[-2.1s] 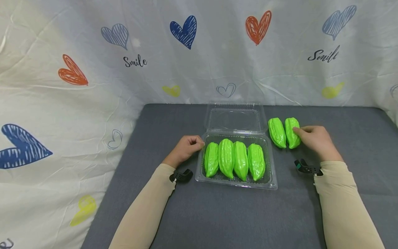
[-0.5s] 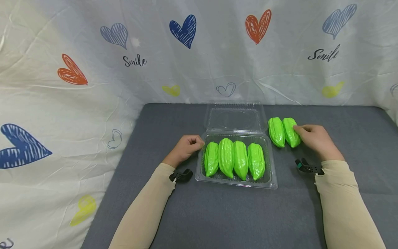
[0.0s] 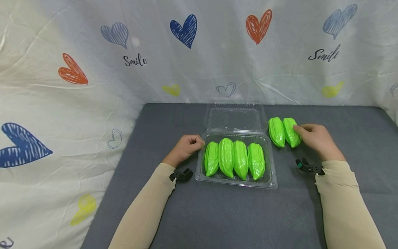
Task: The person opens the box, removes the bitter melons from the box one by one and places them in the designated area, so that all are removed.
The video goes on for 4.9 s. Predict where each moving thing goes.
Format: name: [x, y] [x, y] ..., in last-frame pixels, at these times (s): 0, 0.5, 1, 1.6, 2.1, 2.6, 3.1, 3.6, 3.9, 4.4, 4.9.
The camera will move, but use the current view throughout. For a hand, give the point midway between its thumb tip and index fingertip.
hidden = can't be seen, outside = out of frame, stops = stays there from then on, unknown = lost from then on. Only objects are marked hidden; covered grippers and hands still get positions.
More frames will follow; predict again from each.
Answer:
right hand: [298, 126] [300, 124] [297, 119] [278, 124] [265, 132] [258, 141] [255, 148] [254, 148] [253, 150] stops

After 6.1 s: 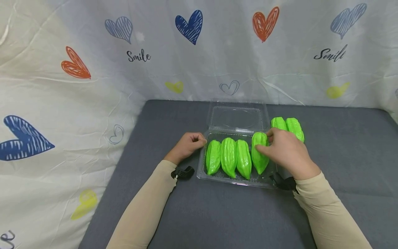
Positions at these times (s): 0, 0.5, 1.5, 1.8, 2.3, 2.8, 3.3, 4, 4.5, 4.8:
green bitter melon: [260, 152] [265, 146] [282, 136] [289, 133] [300, 130] [312, 126] [316, 127] [314, 131] [310, 134] [310, 134]
right hand: [260, 142] [266, 136] [283, 123] [289, 119] [303, 114] [315, 112] [318, 114] [317, 119] [313, 122] [312, 123]

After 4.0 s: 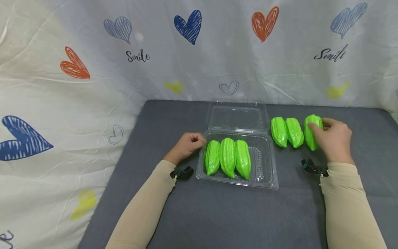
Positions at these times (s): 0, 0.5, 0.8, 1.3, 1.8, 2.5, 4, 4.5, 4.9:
right hand: [317, 119] [313, 123] [312, 123] [315, 122] [317, 119] [310, 115] [266, 127] [254, 133] [247, 139]

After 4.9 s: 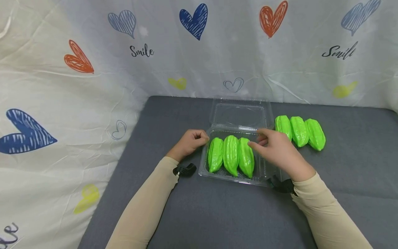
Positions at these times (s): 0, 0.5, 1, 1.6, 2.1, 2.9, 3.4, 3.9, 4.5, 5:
green bitter melon: [246, 157] [246, 157] [246, 157] [249, 157] [251, 156] [254, 155] [258, 153] [269, 149] [284, 156] [290, 163]
right hand: [251, 138] [244, 149] [244, 151] [246, 148] [248, 148] [252, 153] [256, 143] [269, 140] [285, 146] [291, 153]

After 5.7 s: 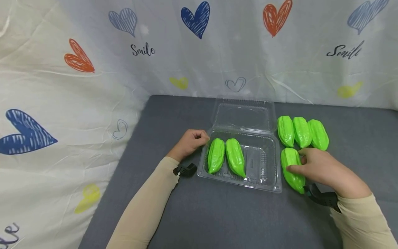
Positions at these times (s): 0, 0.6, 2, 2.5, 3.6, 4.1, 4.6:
green bitter melon: [292, 170] [291, 166] [291, 172] [294, 179] stops
right hand: [294, 167] [293, 166] [293, 164] [294, 163] [276, 146] [255, 148] [243, 148]

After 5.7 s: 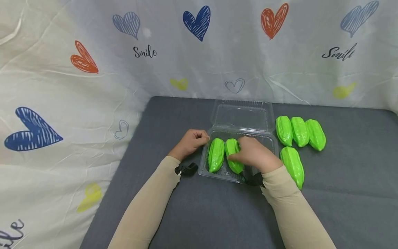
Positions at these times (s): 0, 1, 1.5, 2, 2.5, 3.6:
green bitter melon: [234, 156] [239, 151] [245, 150] [259, 153] [276, 155] [309, 162]
right hand: [231, 156] [238, 151] [243, 149] [256, 150] [274, 149] [311, 158]

